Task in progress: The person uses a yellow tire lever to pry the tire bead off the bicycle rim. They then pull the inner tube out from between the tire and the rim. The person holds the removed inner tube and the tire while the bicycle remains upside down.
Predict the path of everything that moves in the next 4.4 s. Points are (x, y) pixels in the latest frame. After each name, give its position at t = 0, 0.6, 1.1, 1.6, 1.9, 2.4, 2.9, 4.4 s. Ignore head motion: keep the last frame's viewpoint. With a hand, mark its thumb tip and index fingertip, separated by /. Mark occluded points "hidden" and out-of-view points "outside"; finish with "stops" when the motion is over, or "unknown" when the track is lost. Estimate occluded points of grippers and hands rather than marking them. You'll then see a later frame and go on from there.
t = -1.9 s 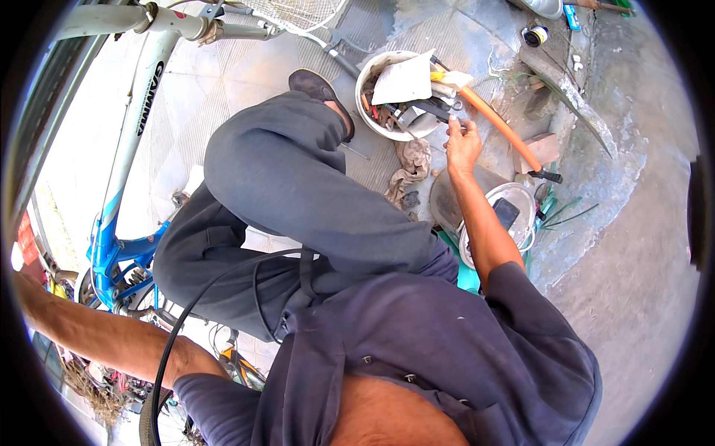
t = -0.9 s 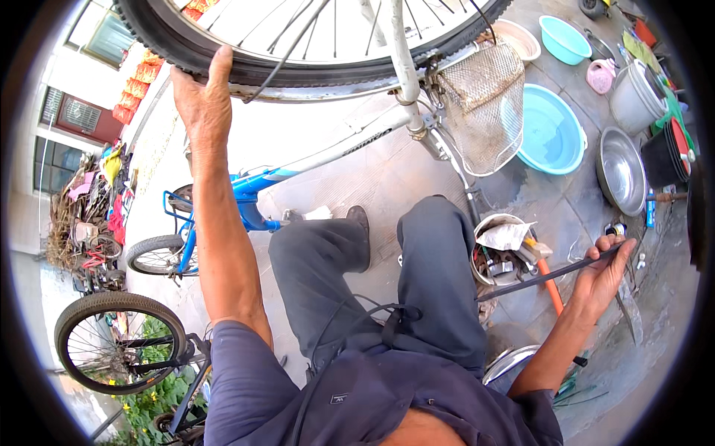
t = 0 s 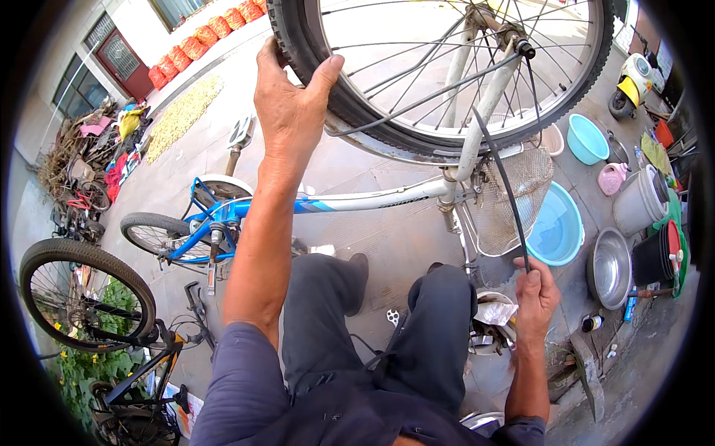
long flat black tire lever: (513, 203) (458, 120) (444, 114) (437, 117) (421, 143) (447, 111) (447, 109) (455, 91)
spoked bicycle front wheel with black tire: (447, 50) (451, 35) stops
left hand: (343, 62)/(290, 39) (345, 77)/(302, 58) (346, 77)/(305, 60) (346, 81)/(315, 67) (347, 85)/(318, 63) (347, 79)/(306, 67) (345, 74)/(306, 61) (350, 80)/(309, 63)
right hand: (526, 273)/(521, 264) (506, 176)/(518, 170) (495, 157)/(507, 154) (493, 165)/(503, 156) (465, 218)/(457, 193) (505, 143)/(482, 134) (509, 137)/(484, 137) (521, 104)/(503, 106)

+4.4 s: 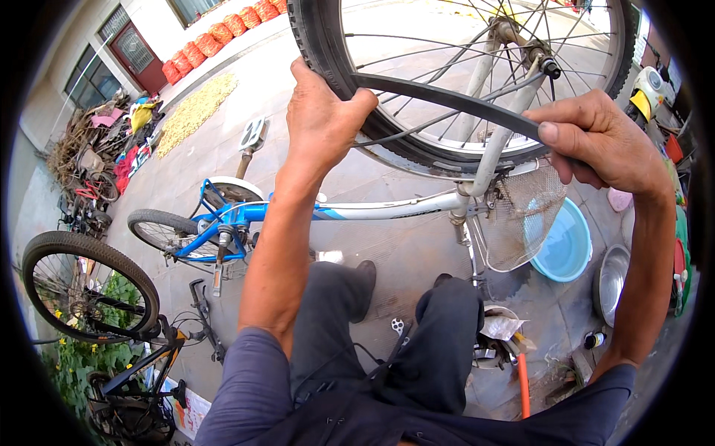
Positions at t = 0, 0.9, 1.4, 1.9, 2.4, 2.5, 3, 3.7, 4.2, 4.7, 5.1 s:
long flat black tire lever: (475, 107) (472, 138) (538, 176) (530, 189) (514, 133) (511, 124) (510, 113) (514, 108) (500, 165) (465, 224) (349, 252)
spoked bicycle front wheel with black tire: (471, 50) (469, 49) (472, 53) (467, 69) (459, 69) (461, 71) (457, 69) (458, 65) (456, 63) (469, 46) (471, 42)
left hand: (367, 90)/(326, 69) (347, 60)/(326, 71) (338, 41)/(294, 32) (347, 67)/(306, 61) (346, 80)/(323, 68) (349, 80)/(324, 62) (349, 80)/(323, 63) (345, 76)/(323, 56) (349, 80)/(319, 60) (312, 40)/(325, 46) (303, 29)/(327, 41)
right hand: (542, 127)/(523, 126) (521, 169)/(511, 184) (499, 224)/(500, 226) (553, 161)/(525, 167) (528, 134)/(519, 115) (514, 126)/(508, 105) (487, 109)/(479, 91) (469, 98)/(461, 90) (457, 149)/(455, 125) (409, 179)/(406, 154) (311, 230)/(329, 217)

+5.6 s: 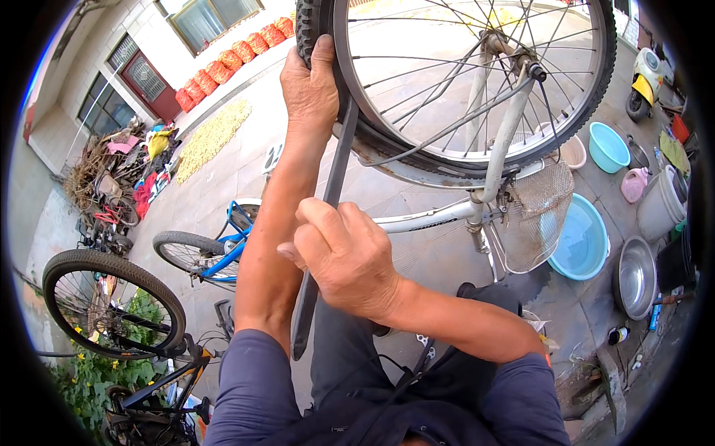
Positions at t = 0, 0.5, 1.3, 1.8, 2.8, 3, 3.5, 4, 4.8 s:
long flat black tire lever: (324, 217) (403, 194) (434, 168) (493, 272) (472, 236) (485, 228) (524, 193) (512, 150) (456, 95)
spoked bicycle front wheel with black tire: (464, 56) (468, 54) (466, 58) (473, 63) (474, 53) (472, 60) (468, 84) (469, 85) (466, 99)
left hand: (327, 35)/(330, 50) (327, 25)/(324, 39) (323, 29)/(327, 43) (321, 2)/(325, 16) (313, 41)/(333, 55) (319, 37)/(328, 52) (364, 86)/(329, 85) (368, 98)/(342, 88) (373, 98)/(345, 87)
right hand: (293, 241)/(312, 235) (417, 231)/(409, 222) (440, 190)/(437, 188) (500, 297)/(501, 280) (482, 266)/(479, 258) (495, 252)/(492, 247) (534, 217)/(528, 211) (529, 161)/(530, 150) (483, 93)/(498, 91)

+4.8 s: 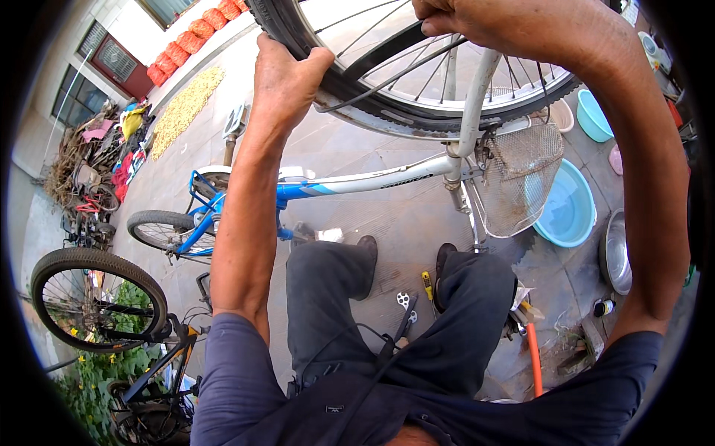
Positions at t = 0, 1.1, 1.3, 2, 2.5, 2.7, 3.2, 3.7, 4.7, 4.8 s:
long flat black tire lever: (416, 33) (435, 44) (439, 59) (445, 70) (431, 39) (418, 35) (404, 36) (408, 36) (436, 99) (431, 110)
left hand: (325, 49)/(296, 41) (319, 49)/(296, 38) (318, 48)/(292, 36) (318, 46)/(293, 36) (320, 49)/(298, 35) (316, 49)/(297, 36) (315, 48)/(298, 38) (316, 37)/(293, 27) (312, 29)/(286, 20) (310, 29)/(283, 21)
right hand: (450, 29)/(470, 30) (470, 47)/(480, 49) (481, 72)/(483, 74) (469, 71)/(465, 66) (474, 35)/(477, 42) (457, 28)/(466, 30) (441, 19)/(442, 18) (451, 25)/(458, 28) (458, 112)/(469, 115) (454, 121)/(467, 144)

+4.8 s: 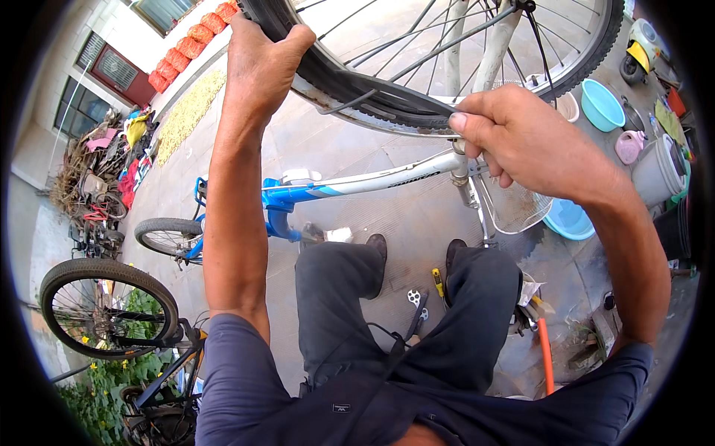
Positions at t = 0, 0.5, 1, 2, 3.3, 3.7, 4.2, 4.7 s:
long flat black tire lever: (438, 108) (444, 151) (388, 182) (324, 178) (298, 146) (285, 153) (304, 164) (322, 164)
spoked bicycle front wheel with black tire: (438, 29) (440, 18) (442, 17) outside outside outside stops
left hand: (309, 29)/(281, 22) (304, 34)/(282, 22) (271, 16)/(279, 11) outside outside outside outside outside
right hand: (462, 119)/(477, 142) (448, 140)/(440, 177) (388, 175)/(374, 203) (321, 192)/(306, 204) (288, 180)/(289, 174) (267, 180)/(267, 180) (293, 187)/(288, 205) (318, 183)/(314, 204)

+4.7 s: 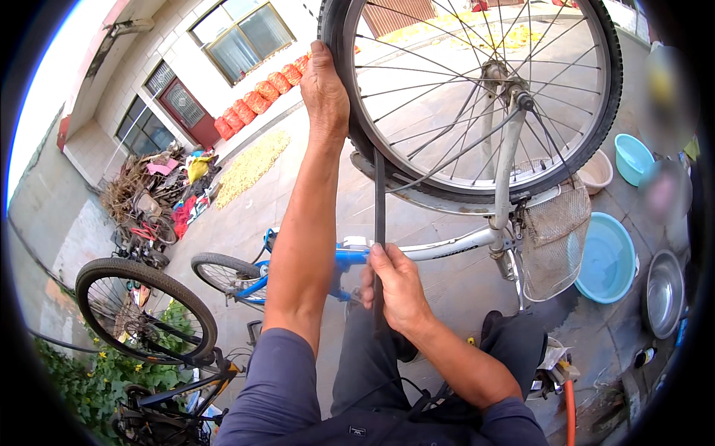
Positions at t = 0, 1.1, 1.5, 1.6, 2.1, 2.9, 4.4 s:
long flat black tire lever: (380, 232) (394, 224) (367, 261) (395, 263) (437, 251) (476, 225) (498, 204)
spoked bicycle front wheel with black tire: (476, 84) (475, 88) (481, 101) (483, 99) (480, 89) (478, 86) (476, 60)
left hand: (316, 47)/(343, 63) (339, 71)/(346, 83) (330, 60)/(337, 69) (322, 33)/(340, 49) (345, 88)/(351, 94) (385, 130)/(344, 120) (308, 66)/(347, 76)
right hand: (375, 246)/(370, 263) (383, 230)/(380, 236) (366, 279)/(363, 286) (386, 274)/(381, 282) (436, 249)/(423, 262) (478, 220)/(462, 233) (496, 212)/(481, 223)

